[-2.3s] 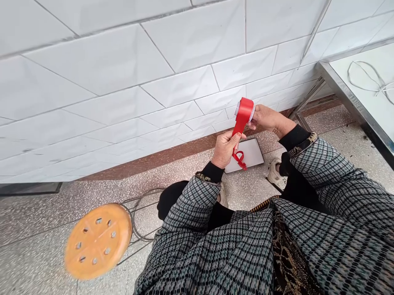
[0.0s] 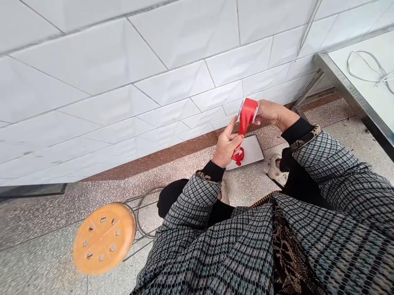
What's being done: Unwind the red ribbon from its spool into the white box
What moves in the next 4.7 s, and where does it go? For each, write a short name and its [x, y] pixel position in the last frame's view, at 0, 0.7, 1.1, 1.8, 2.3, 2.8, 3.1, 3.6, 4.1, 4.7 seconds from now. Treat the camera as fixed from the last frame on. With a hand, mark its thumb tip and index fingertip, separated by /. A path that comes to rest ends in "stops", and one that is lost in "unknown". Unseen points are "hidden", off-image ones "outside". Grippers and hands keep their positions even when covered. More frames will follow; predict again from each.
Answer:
spool of red ribbon: [249, 111] [244, 127] [237, 121] [244, 111] [240, 125] [242, 115] [247, 106] [246, 118] [238, 121] [241, 113]
left hand: [246, 134]/[240, 116] [248, 141]/[242, 122] [243, 128]/[238, 129] [244, 128]/[243, 133] [246, 138]/[238, 117] [245, 128]/[242, 127] [248, 130]/[247, 135] [248, 130]/[243, 131] [243, 132]/[237, 119] [246, 127]/[244, 125]

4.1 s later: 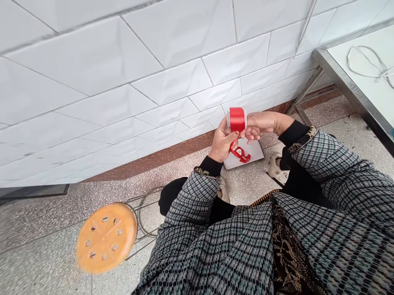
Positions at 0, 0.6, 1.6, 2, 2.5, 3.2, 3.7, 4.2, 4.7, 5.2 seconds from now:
spool of red ribbon: [237, 119] [240, 111] [238, 117] [236, 118] [238, 114] [238, 118] [237, 117] [238, 115] [234, 117] [239, 115]
left hand: [241, 130]/[236, 117] [245, 125]/[243, 123] [242, 128]/[236, 114] [243, 123]/[235, 124] [245, 125]/[238, 116] [244, 129]/[238, 119] [244, 124]/[236, 130] [245, 124]/[238, 119] [241, 124]/[235, 121] [245, 127]/[238, 120]
right hand: [232, 129]/[242, 134] [246, 106]/[245, 109] [228, 129]/[240, 130] [242, 113]/[237, 113] [244, 110]/[242, 113] [235, 129]/[241, 130] [242, 112]/[241, 113] [238, 117]/[243, 124] [236, 120]/[240, 125] [242, 116]/[243, 124]

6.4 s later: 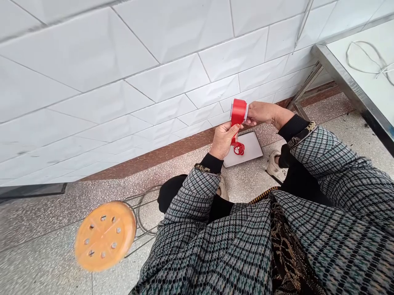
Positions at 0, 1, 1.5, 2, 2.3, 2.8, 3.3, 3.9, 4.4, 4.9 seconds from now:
left hand: [242, 122]/[241, 128] [243, 122]/[238, 119] [242, 125]/[238, 112] [240, 121]/[227, 105] [243, 125]/[234, 111] [242, 119]/[237, 122] [241, 125]/[237, 113] [240, 118]/[231, 130] [240, 118]/[234, 127] [239, 116]/[236, 123]
right hand: [235, 119]/[245, 120] [243, 114]/[241, 115] unknown

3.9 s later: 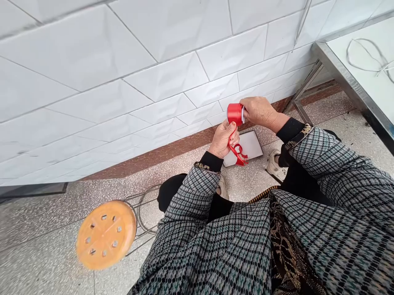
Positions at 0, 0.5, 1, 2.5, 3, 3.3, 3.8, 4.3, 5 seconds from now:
spool of red ribbon: [236, 114] [237, 111] [240, 103] [238, 103] [244, 95] [242, 97] [238, 107] [237, 110] [226, 119]
left hand: [239, 117]/[230, 129] [239, 118]/[233, 127] [238, 115]/[235, 122] [241, 122]/[235, 109] [239, 125]/[232, 125] [238, 122]/[237, 123] [236, 120]/[235, 127] [238, 124]/[233, 111] [223, 127]/[223, 129]
right hand: [242, 109]/[242, 110] [242, 108]/[240, 112] [242, 104]/[241, 112] [229, 111]/[237, 114] [244, 94]/[245, 102] [239, 100]/[243, 103] [231, 115]/[238, 118] [229, 121]/[237, 124] [231, 115]/[228, 113]

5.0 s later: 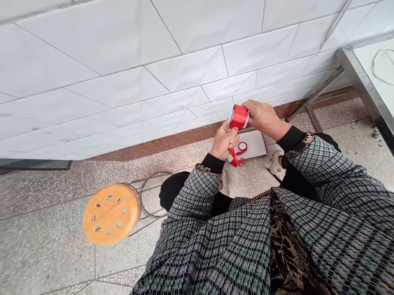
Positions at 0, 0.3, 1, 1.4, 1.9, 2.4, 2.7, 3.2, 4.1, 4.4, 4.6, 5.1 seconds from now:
spool of red ribbon: [239, 117] [239, 117] [247, 105] [249, 103] [247, 111] [241, 114] [247, 113] [253, 106] [245, 116] [250, 111] [249, 110] [255, 104]
left hand: [239, 125]/[236, 126] [240, 122]/[235, 130] [245, 122]/[245, 128] [238, 122]/[243, 129] [247, 123]/[243, 127] [243, 123]/[240, 124] [249, 120]/[245, 129] [250, 123]/[252, 132] [249, 121]/[246, 117] [250, 120]/[249, 115] [251, 121]/[249, 112] [251, 122]/[244, 130]
right hand: [244, 113]/[241, 111] [244, 114]/[242, 111] [240, 104]/[249, 110] [245, 106]/[253, 109] [235, 119]/[247, 122] [241, 117]/[246, 122] [252, 108]/[252, 109] [247, 107]/[256, 116] [245, 115]/[249, 118] [250, 110]/[250, 114] [249, 111]/[251, 117] [259, 100]/[257, 104]

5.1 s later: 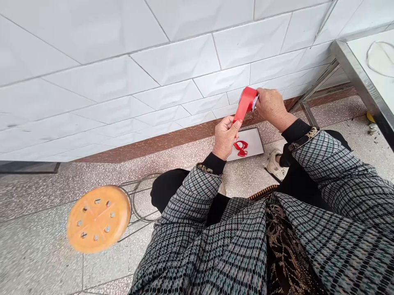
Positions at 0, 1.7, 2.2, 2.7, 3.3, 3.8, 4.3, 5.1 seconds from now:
spool of red ribbon: [249, 99] [250, 97] [248, 106] [243, 115] [247, 108] [249, 107] [245, 119] [251, 103]
left hand: [245, 117]/[238, 126] [247, 122]/[245, 129] [247, 122]/[244, 123] [247, 124]/[243, 114] [249, 122]/[248, 116] [249, 122]/[247, 132] [250, 129]/[243, 111] [247, 118]/[245, 130]
right hand: [253, 96]/[252, 100] [250, 98]/[251, 109] [235, 110]/[251, 117] [239, 118]/[245, 122] [252, 109]/[250, 115] [248, 110]/[254, 118] [234, 125]/[247, 134] [247, 105]/[248, 111]

